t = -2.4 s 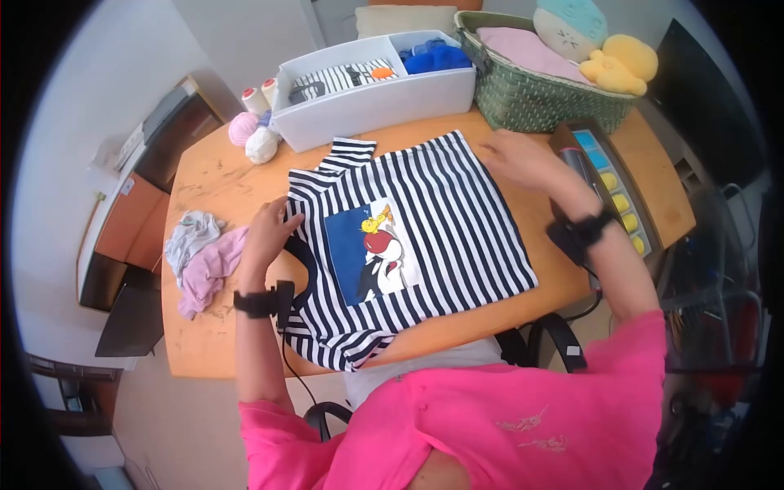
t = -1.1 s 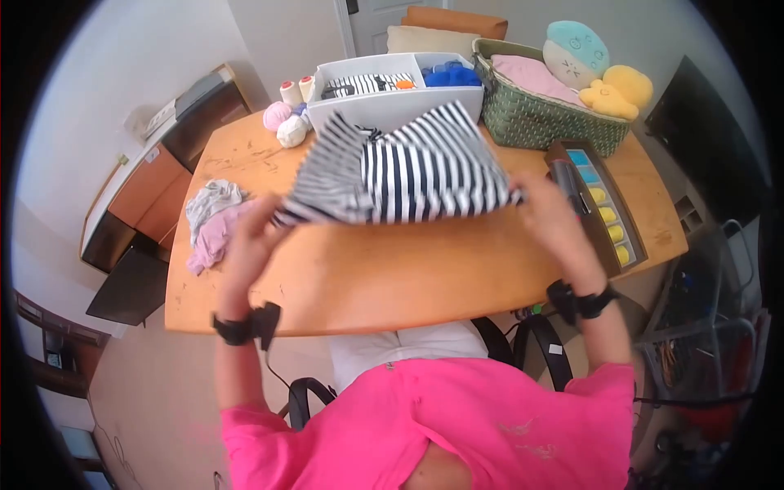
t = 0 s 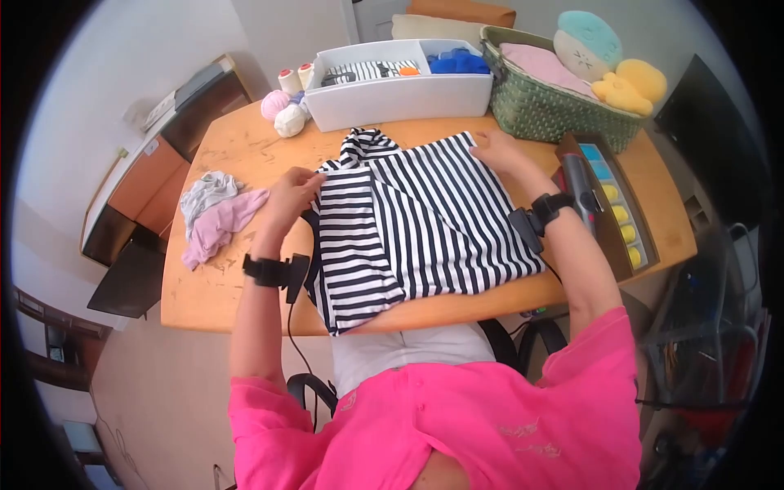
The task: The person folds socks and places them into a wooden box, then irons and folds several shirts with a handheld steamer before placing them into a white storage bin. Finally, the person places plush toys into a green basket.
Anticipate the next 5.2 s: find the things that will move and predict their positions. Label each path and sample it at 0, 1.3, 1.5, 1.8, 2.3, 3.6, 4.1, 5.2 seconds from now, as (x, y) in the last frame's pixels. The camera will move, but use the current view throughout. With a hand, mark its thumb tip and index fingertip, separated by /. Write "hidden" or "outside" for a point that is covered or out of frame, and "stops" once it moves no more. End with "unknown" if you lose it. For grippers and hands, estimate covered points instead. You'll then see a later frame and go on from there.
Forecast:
navy and white striped shirt: (416, 227) (402, 232) (400, 231) (398, 232) (412, 224) (411, 225) stops
left hand: (322, 176)/(316, 179) (344, 364)/(345, 360) (327, 327)/(331, 325) (345, 148)/(333, 145) (355, 114)/(338, 116) (313, 228)/(303, 220) (321, 243)/(299, 243) (309, 281)/(292, 262)
right hand: (471, 149)/(478, 134) (460, 135)/(464, 132) (452, 138)/(459, 122) (451, 204)/(470, 170) (462, 244)/(488, 212) (487, 129)/(490, 129) (487, 168)/(501, 164) (526, 248)/(528, 239)

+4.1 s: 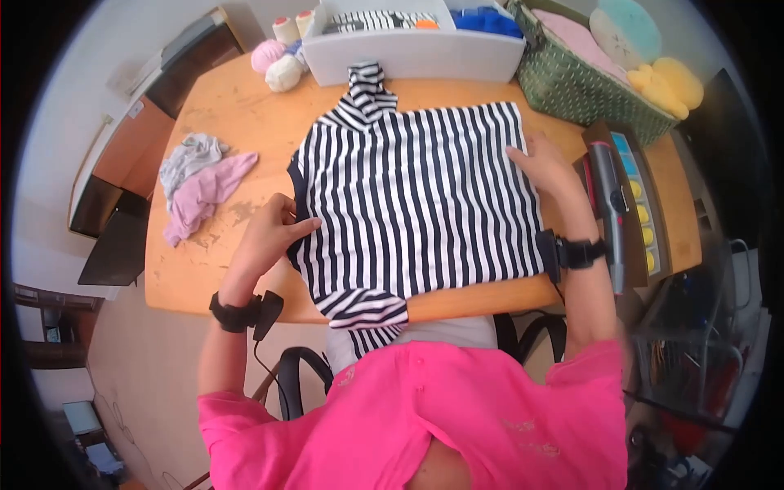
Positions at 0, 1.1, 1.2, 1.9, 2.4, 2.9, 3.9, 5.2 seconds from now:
navy and white striped shirt: (416, 200) (419, 208) (417, 208) (422, 224) (425, 228) (427, 224) (427, 224) hidden
left hand: (317, 221)/(291, 219) (303, 266)/(282, 244) (324, 299)/(308, 276) (322, 327)/(327, 320) (371, 310)/(372, 283) (372, 310)/(359, 263) unknown
right hand: (515, 145)/(528, 141) (550, 243)/(552, 231) (548, 260)/(555, 236) (556, 273)/(549, 264) (522, 281)/(530, 257) (493, 294)/(530, 245) (498, 293)/(530, 249) unknown

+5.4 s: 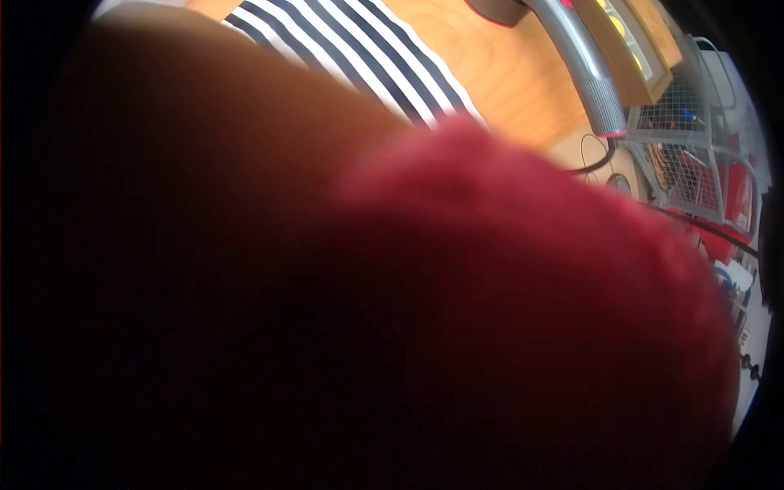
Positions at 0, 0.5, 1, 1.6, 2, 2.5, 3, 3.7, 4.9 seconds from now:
navy and white striped shirt: hidden hidden hidden (273, 191) (279, 174) (259, 178) (263, 154) (289, 134) (323, 123)
left hand: (254, 282)/(213, 237) (268, 275)/(231, 232) (265, 272)/(227, 227) (254, 281)/(216, 236) (254, 281)/(218, 238) (249, 294)/(214, 247) (179, 180)/(150, 144) (234, 4)/outside outside

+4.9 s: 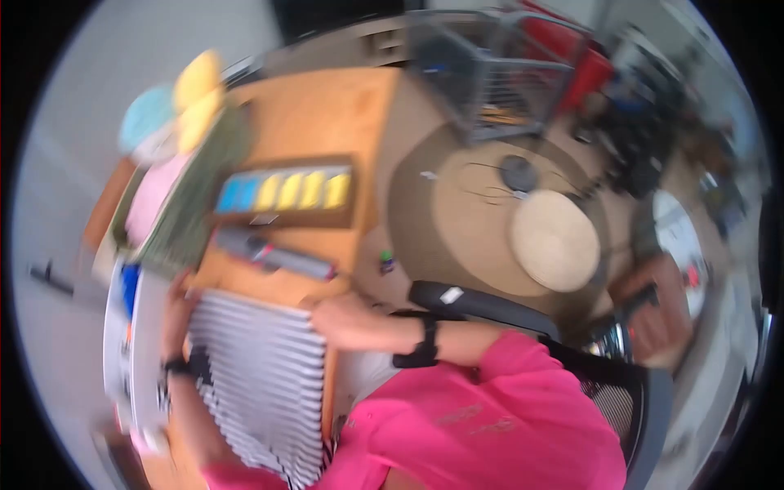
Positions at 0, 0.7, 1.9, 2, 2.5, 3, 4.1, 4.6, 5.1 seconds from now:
navy and white striped shirt: (263, 374) (240, 409) (249, 402) (246, 395) (256, 400) (250, 407) (258, 406) (241, 411) (235, 410)
gray and pink handheld steamer: (266, 254) (248, 248) (278, 438) (278, 412) (277, 295) (276, 248) (274, 240) stops
left hand: (199, 297)/(192, 273) (243, 456)/(217, 438) (304, 489)/outside (303, 488)/outside (298, 488)/outside (297, 486)/outside (350, 487)/(343, 482) (247, 472)/(243, 463) (253, 473)/(244, 464)
right hand: (323, 329)/(329, 327) (275, 281)/(276, 250) (318, 444)/(315, 421) (320, 426)/(311, 402) (316, 337)/(318, 322) (302, 287)/(306, 277) (314, 328)/(309, 319) (255, 316)/(256, 306) (296, 457)/(283, 443)

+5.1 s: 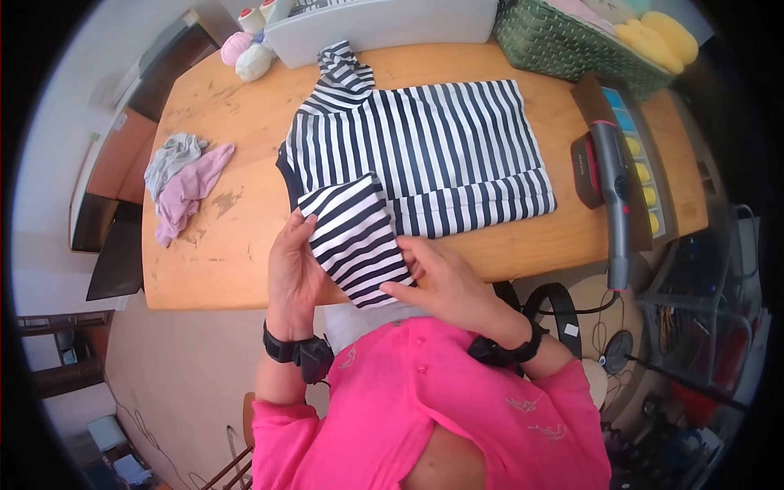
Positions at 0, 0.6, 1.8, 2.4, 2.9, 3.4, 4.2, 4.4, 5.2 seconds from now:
navy and white striped shirt: (410, 169) (403, 173) (396, 172) (405, 167) (406, 169) (415, 167) (415, 186) (409, 186) (378, 188)
left hand: (311, 217)/(318, 199) (332, 253)/(330, 233) (311, 247)/(315, 230) (384, 291)/(384, 232) (293, 220)/(286, 185) (334, 100)/(317, 97) (314, 184)/(316, 161) (307, 185)/(313, 166) (289, 175)/(293, 167)
right hand: (390, 283)/(397, 253) (503, 165)/(496, 155) (521, 162)/(526, 157) (470, 217)/(478, 169) (534, 152)/(539, 110) (501, 85)/(492, 77) (544, 149)/(531, 144) (508, 135)/(500, 126) (398, 76)/(373, 66)

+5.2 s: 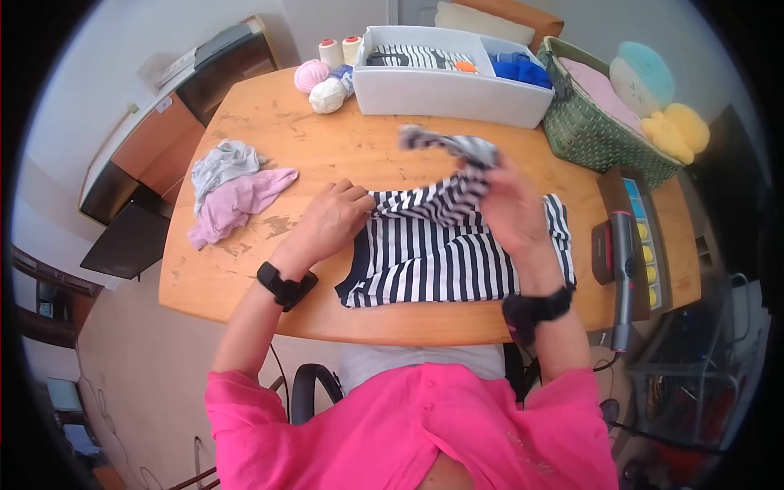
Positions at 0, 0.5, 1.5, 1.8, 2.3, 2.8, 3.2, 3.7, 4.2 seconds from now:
navy and white striped shirt: (447, 249) (459, 251) (469, 245) (470, 247) (473, 247) (483, 247) (478, 245) (467, 243) (447, 268)
left hand: (359, 217)/(366, 211) (385, 227)/(399, 207) (402, 206)/(400, 204) (392, 205)/(392, 205) (391, 201)/(398, 192) (466, 280)/(481, 228) (462, 285)/(477, 232) (492, 284)/(503, 234) (424, 174)/(454, 196)
right hand: (496, 164)/(471, 147) (561, 231)/(533, 211) (559, 224)/(552, 219) (555, 228)/(557, 218) (555, 228)/(558, 220) (566, 239)/(590, 232) (554, 236)/(570, 241) (553, 235)/(570, 223) (485, 212)/(499, 193)

